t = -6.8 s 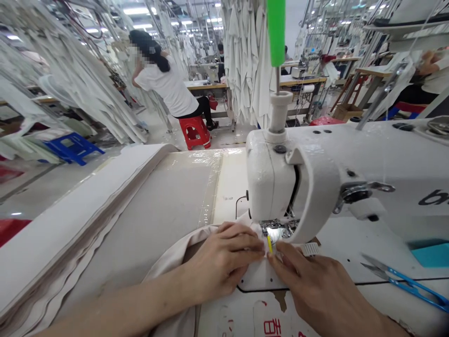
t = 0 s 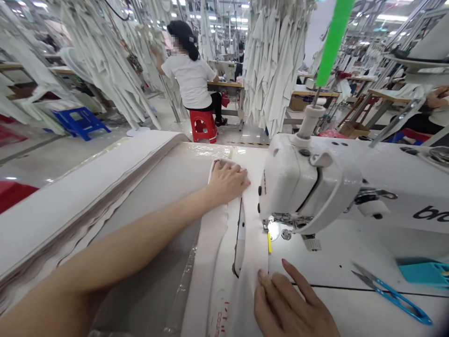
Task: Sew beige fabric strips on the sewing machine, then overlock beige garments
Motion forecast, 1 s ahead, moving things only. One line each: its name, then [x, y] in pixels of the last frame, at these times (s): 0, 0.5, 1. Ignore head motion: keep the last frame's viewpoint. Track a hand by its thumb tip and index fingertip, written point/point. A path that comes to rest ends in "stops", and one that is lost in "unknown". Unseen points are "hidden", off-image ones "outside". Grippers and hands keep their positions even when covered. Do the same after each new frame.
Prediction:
beige fabric strip: [237, 245] [232, 252] [205, 304]
left hand: [247, 179]/[243, 179] [239, 168]/[236, 166] [136, 274]/[147, 263]
right hand: [271, 298]/[255, 292] [274, 256]/[255, 251] outside

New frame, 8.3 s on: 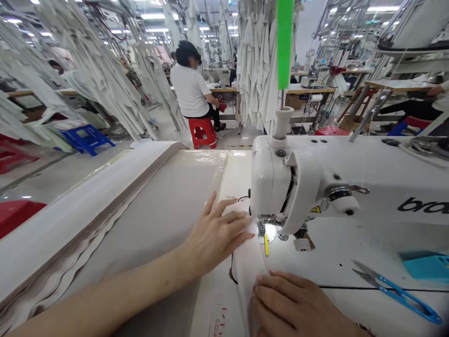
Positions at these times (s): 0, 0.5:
right hand: [258, 328]/[252, 308] [254, 322]/[252, 294]

